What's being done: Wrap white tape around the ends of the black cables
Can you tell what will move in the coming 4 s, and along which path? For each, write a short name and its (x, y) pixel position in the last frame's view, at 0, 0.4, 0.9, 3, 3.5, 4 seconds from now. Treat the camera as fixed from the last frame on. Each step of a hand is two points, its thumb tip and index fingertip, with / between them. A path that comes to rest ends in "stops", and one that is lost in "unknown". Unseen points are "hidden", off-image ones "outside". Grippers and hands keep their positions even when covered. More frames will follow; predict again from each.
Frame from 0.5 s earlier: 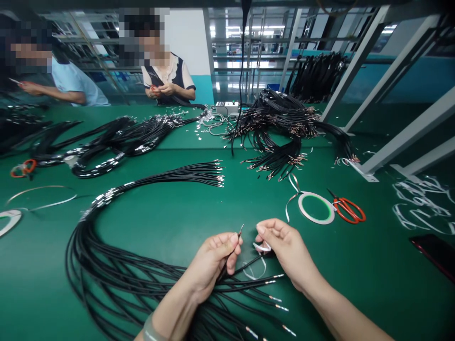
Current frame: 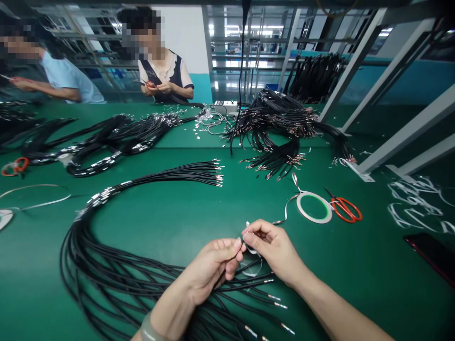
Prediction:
bundle of black cables with white labels: (84, 251) (84, 251) (84, 251) outside (66, 273) (111, 235)
left hand: (244, 241)/(242, 255) (241, 238)/(241, 248) (246, 245)/(241, 242) (56, 279)/(53, 270) unknown
right hand: (246, 235)/(245, 236) (253, 227)/(246, 231) (254, 229)/(247, 240) (183, 278)/(182, 264) unknown

